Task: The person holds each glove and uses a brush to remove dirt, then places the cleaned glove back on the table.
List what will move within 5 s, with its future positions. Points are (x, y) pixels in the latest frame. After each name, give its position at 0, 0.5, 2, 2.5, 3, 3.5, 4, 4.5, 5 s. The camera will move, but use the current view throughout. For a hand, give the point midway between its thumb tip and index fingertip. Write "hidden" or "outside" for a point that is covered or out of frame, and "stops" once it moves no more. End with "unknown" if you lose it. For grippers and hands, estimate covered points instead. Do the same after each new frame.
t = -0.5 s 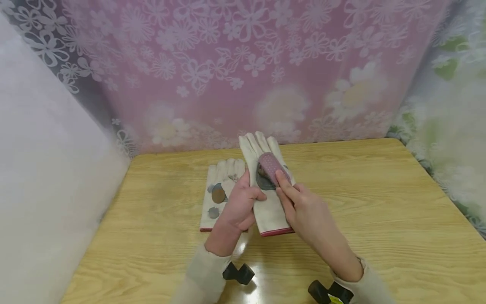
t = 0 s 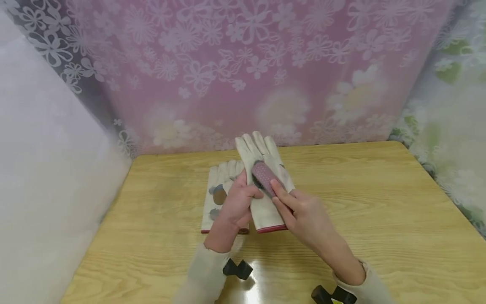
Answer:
cream work glove with red cuff: (265, 186) (261, 181) hidden (266, 183) (266, 184) (288, 195) (282, 192) (288, 191) (291, 191)
pink scrub brush: (271, 182) (277, 182) (276, 178) (269, 182) (280, 177) (291, 169) (292, 183) (298, 177) (306, 176)
small brown dirt clump: hidden hidden hidden hidden (264, 174) (283, 184) (273, 185) (286, 177) (293, 173)
right hand: (279, 192) (282, 190) (279, 188) (280, 190) (283, 187) (296, 171) (298, 187) (302, 177) (308, 175)

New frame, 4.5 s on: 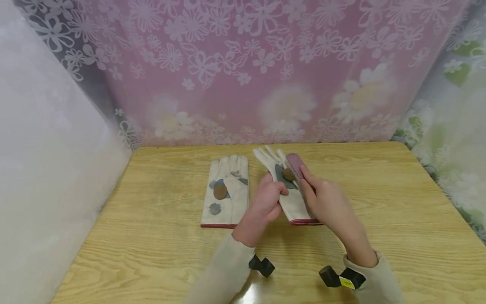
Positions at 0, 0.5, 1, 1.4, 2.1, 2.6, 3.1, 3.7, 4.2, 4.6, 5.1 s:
cream work glove with red cuff: (290, 187) (293, 188) (293, 194) (291, 194) (281, 188) (273, 176) (283, 173) (286, 177) (298, 169) (292, 161) (288, 166)
pink scrub brush: (301, 174) (308, 173) (312, 177) (315, 179) (323, 168) (337, 158) (340, 162) (325, 163) (338, 159) (328, 165) (305, 173)
small brown dirt clump: (289, 174) (296, 170) (301, 179) stops
left hand: (288, 177) (288, 179) (288, 183) (285, 184) (273, 177) (268, 170) (271, 169) (274, 163) (279, 167) (291, 165) (291, 166)
right hand: (304, 175) (310, 173) (315, 177) (319, 178) (326, 167) (332, 165) (330, 171) (313, 178) (320, 174) (304, 177) (297, 183)

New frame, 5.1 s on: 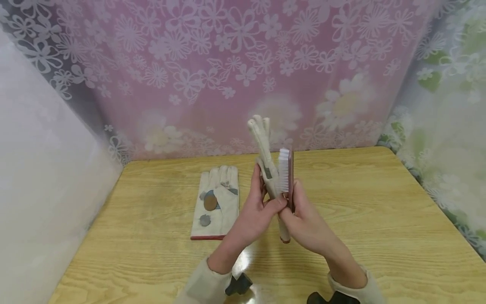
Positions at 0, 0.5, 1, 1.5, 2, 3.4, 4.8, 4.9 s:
cream work glove with red cuff: (271, 176) (260, 182) (254, 180) (242, 177) (241, 175) (233, 176) (252, 181) (246, 178)
pink scrub brush: (288, 182) (298, 180) (300, 170) (266, 165) (256, 168) (255, 176) (265, 174) (259, 175)
large brown dirt clump: hidden (264, 170) (256, 169) (244, 167) (245, 168) (235, 167) (255, 172) (249, 169)
left hand: (274, 175) (265, 177) (251, 176) (244, 173) (244, 168) (236, 168) (252, 176) (249, 173)
right hand: (281, 192) (292, 183) (300, 177) (273, 169) (262, 177) (263, 187) (268, 182) (264, 183)

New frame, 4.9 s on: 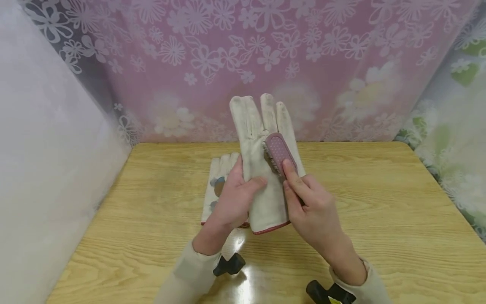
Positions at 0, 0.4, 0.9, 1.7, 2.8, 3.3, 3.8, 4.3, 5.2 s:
pink scrub brush: (284, 165) (279, 167) (290, 157) (285, 166) (289, 160) (294, 160) (292, 159) (294, 160) (298, 158)
left hand: (271, 162) (269, 156) (268, 153) (260, 151) (275, 155) (270, 156) (265, 154) (267, 153) (260, 153)
right hand: (288, 174) (284, 177) (295, 163) (294, 174) (296, 167) (302, 166) stops

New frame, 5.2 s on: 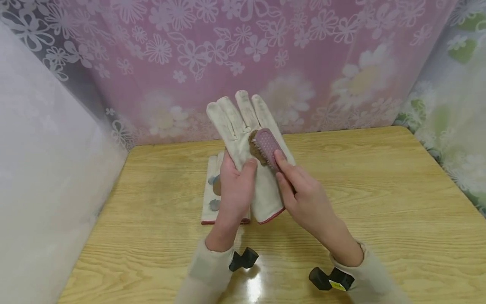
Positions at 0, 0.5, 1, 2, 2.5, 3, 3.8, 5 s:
cream work glove with red cuff: (256, 158) (262, 160) (260, 161) (249, 160) (260, 164) (273, 170) (281, 171) (249, 159)
pink scrub brush: (292, 150) (294, 149) (287, 154) (274, 162) (278, 155) (287, 154) (293, 147) (270, 167)
large brown dirt clump: (257, 148) (267, 150) (261, 149) (250, 146) (262, 156) (278, 166) (285, 166) (251, 148)
left hand: (254, 148) (262, 150) (259, 148) (249, 148) (256, 150) (271, 157) (277, 157) (245, 145)

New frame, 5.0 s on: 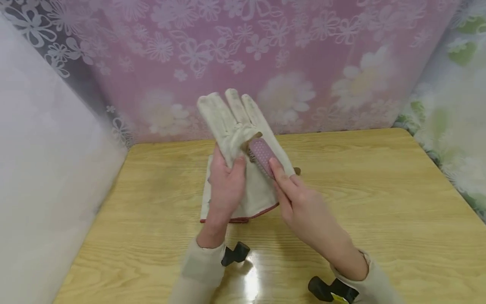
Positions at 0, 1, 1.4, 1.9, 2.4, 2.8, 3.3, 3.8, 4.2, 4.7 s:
cream work glove with red cuff: (248, 157) (252, 158) (253, 159) (269, 164) (257, 166) (259, 166) (269, 164) (273, 164) (275, 164) (272, 161)
pink scrub brush: (270, 165) (283, 154) (268, 163) (281, 152) (269, 167) (273, 160) (284, 153) (288, 152) (291, 151) (294, 152)
large brown dirt clump: (251, 146) hidden hidden hidden (255, 158) (258, 155) (268, 151) (277, 153) stops
right hand: (278, 176) (286, 162) (277, 171) (287, 159) (276, 172) (280, 165) (289, 157) (298, 152) (301, 151) (304, 150)

